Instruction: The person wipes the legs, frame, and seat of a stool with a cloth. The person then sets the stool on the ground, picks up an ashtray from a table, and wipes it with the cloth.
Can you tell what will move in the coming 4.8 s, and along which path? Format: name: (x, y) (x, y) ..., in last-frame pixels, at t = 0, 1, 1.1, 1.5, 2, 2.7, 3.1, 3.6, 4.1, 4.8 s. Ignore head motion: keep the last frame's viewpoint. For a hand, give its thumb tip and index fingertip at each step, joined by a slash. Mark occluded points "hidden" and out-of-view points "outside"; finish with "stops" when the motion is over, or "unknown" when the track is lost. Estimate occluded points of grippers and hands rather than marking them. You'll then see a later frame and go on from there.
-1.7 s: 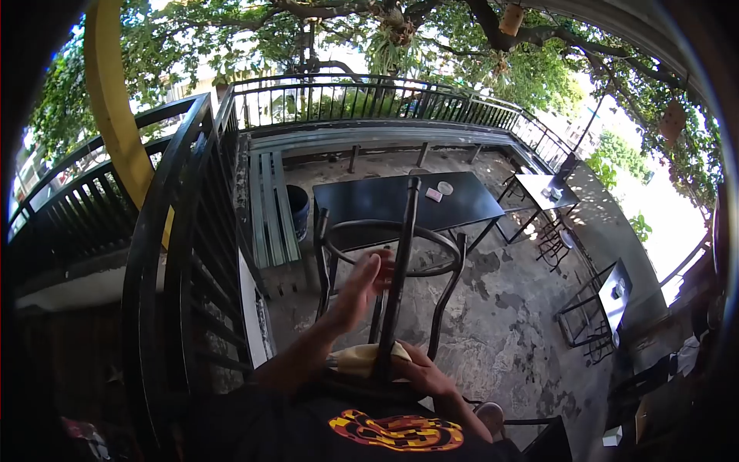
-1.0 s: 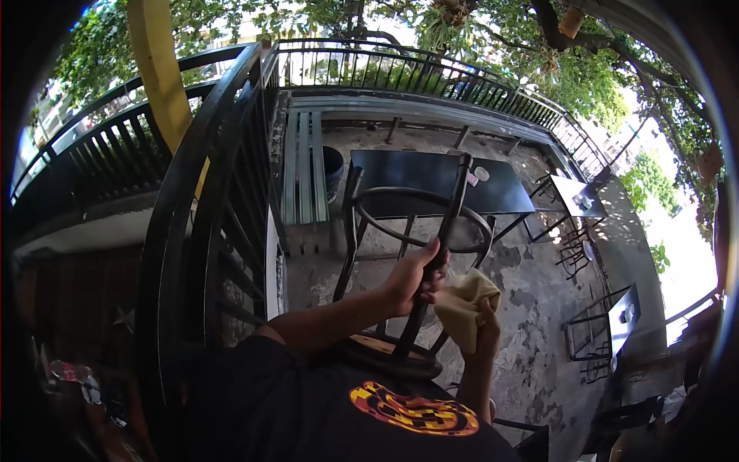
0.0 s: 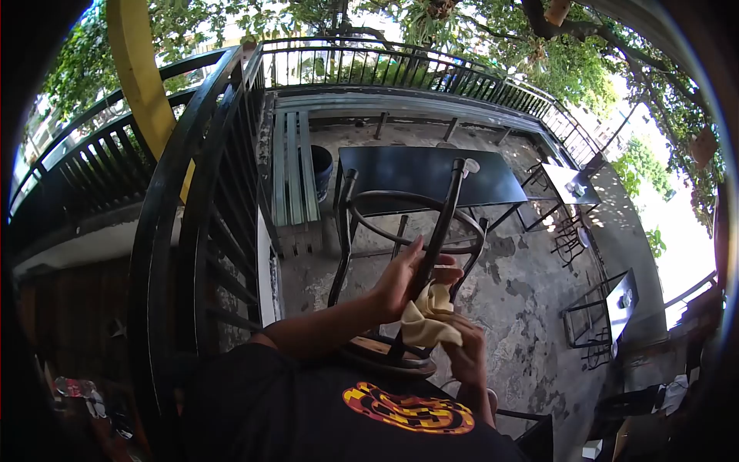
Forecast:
pale yellow cloth: (430, 319) (489, 292) (488, 273) (415, 297) (500, 267) (468, 297) (408, 283) (506, 283) (411, 324) (397, 359)
left hand: (417, 237)/(453, 260) (429, 243)/(453, 258) (429, 244)/(453, 257) (413, 239)/(442, 254) (434, 255)/(452, 269) (423, 244)/(447, 256) (414, 256)/(442, 259) (424, 246)/(452, 263) (420, 244)/(442, 258) (431, 260)/(421, 274)
right hand: (441, 335)/(439, 315) (510, 298)/(496, 280) (495, 283)/(489, 265) (425, 330)/(423, 307) (506, 281)/(498, 267) (489, 304)/(480, 294) (413, 322)/(410, 294) (509, 296)/(497, 282) (423, 356)/(416, 334) (432, 360)/(421, 355)

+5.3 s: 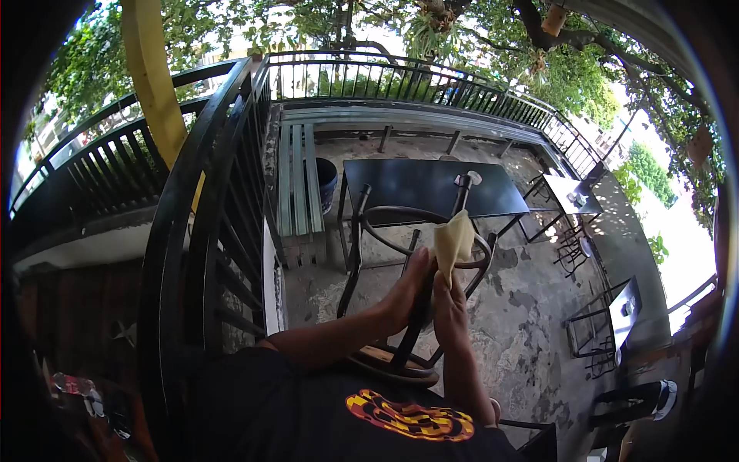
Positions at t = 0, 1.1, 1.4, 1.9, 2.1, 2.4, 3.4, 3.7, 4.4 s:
black metal stool with round wooden seat: (418, 295) (410, 291) (408, 286) (403, 291) (405, 290) (407, 289) (404, 283) (412, 289) (405, 284)
pale yellow cloth: (454, 243) (391, 345) (479, 304) (466, 274) (439, 312) (443, 341) (454, 349) (487, 273) (474, 326)
left hand: (422, 250)/(447, 256) (437, 260)/(424, 274) (440, 259)/(420, 274) (439, 263)/(416, 279) unknown
right hand: (443, 277)/(440, 259) (416, 365)/(408, 356) (494, 316)/(490, 308) (462, 292)/(458, 284) (448, 327)/(441, 318) (461, 353)/(452, 346) (469, 343)/(464, 333) (490, 287)/(491, 275) (499, 315)/(489, 313)

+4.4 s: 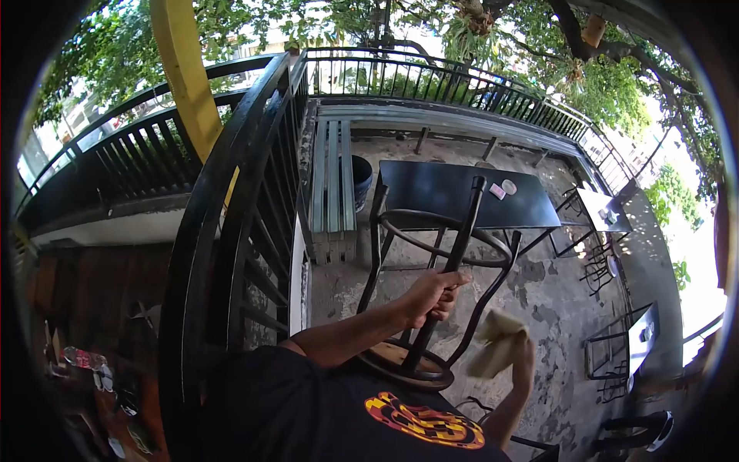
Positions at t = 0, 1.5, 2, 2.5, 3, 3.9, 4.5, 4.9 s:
pale yellow cloth: (498, 343) (427, 335) (508, 318) (461, 320) (490, 301) (506, 287) (517, 305) (452, 332)
left hand: (468, 274)/(442, 286) (451, 251)/(461, 269) (446, 256)/(444, 287) (447, 259)/(442, 291) (460, 264)/(451, 297) (449, 261)/(445, 294) (453, 261)/(449, 294) (444, 258)/(442, 293)
right hand: (523, 334)/(513, 331) (445, 332)/(430, 338) (509, 314)/(506, 314) (461, 340)/(459, 334) (515, 301)/(500, 296) (486, 307)/(477, 315) (530, 307)/(518, 299) (485, 327)/(465, 327)

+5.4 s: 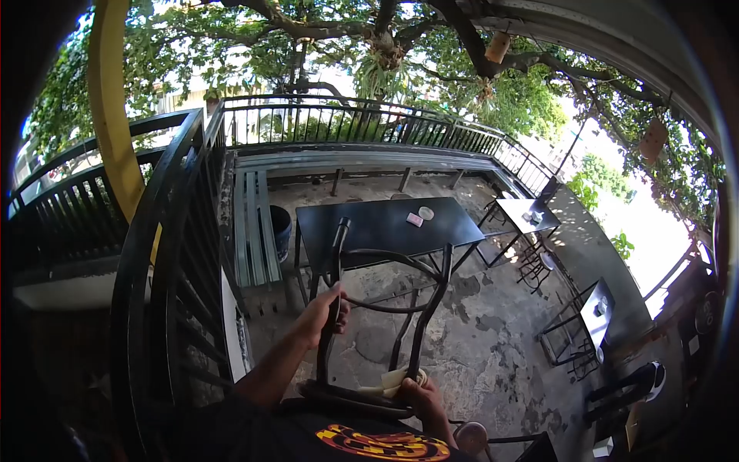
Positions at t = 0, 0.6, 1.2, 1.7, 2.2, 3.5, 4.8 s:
black metal stool with round wooden seat: (375, 326) (364, 327) (360, 332) (372, 331) (368, 331) (367, 327) (366, 320)
pale yellow cloth: (393, 385) (380, 376) (406, 332) (440, 328) (404, 384) (414, 324) (379, 368)
left hand: (335, 282)/(345, 295) (363, 299)/(373, 325) (359, 302)/(369, 329) (365, 304)/(374, 331) (360, 301)/(368, 329) (358, 299)/(367, 327) (366, 297)/(376, 326)
right hand: (406, 378)/(399, 378) (376, 369)/(379, 376) (404, 352)/(403, 340) (457, 326)/(441, 323) (426, 372)/(411, 375) (438, 320)/(419, 320) (361, 378)/(367, 374)

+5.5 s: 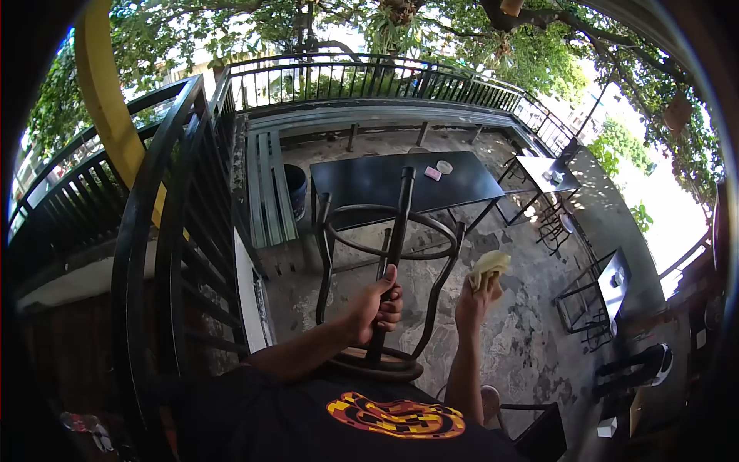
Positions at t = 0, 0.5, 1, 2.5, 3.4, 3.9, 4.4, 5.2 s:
black metal stool with round wooden seat: (387, 289) (382, 289) (390, 287) (398, 270) (403, 278) (401, 278) (406, 282) (388, 295)
pale yellow cloth: (488, 271) (432, 312) (467, 270) (450, 308) (457, 306) (454, 305) (462, 308) (390, 304)
left hand: (389, 264)/(390, 297) (384, 265)/(387, 298) (393, 270)/(392, 305) (374, 242)/(375, 279) (363, 245)/(371, 280) (358, 244)/(369, 276) (358, 248)/(370, 271) (372, 255)/(401, 269)
right hand: (468, 280)/(481, 268) (436, 320)/(433, 317) (472, 275)/(458, 273) (464, 301)/(446, 294) (472, 301)/(451, 297) (471, 303)/(450, 293) (476, 308)/(452, 300) (386, 331)/(376, 315)

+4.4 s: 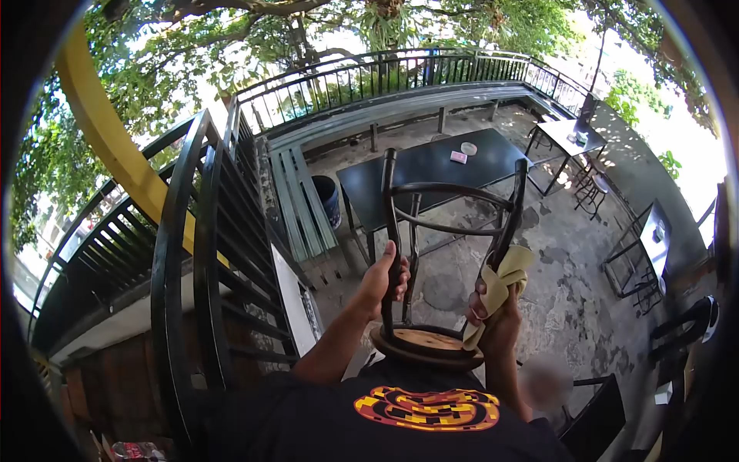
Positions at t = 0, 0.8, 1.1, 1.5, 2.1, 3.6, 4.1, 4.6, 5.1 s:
black metal stool with round wooden seat: (441, 268) (422, 283) (405, 284) (404, 278) (406, 284) (407, 282) (401, 278) (395, 283) (400, 284)
pale yellow cloth: (501, 286) (427, 293) (414, 316) (451, 327) (454, 290) (459, 253) (460, 314) (458, 327) (500, 294)
left hand: (388, 242)/(405, 264) (399, 246)/(432, 255) (397, 240)/(421, 268) (394, 233)/(414, 265) (391, 235)/(410, 267) stops
right hand: (516, 284)/(490, 279) (425, 320)/(414, 306) (426, 356)/(410, 332) (475, 323)/(461, 308) (461, 316)/(456, 298) (470, 258)/(473, 236) (466, 340)/(455, 315) (459, 351)/(447, 334) (513, 279)/(502, 278)

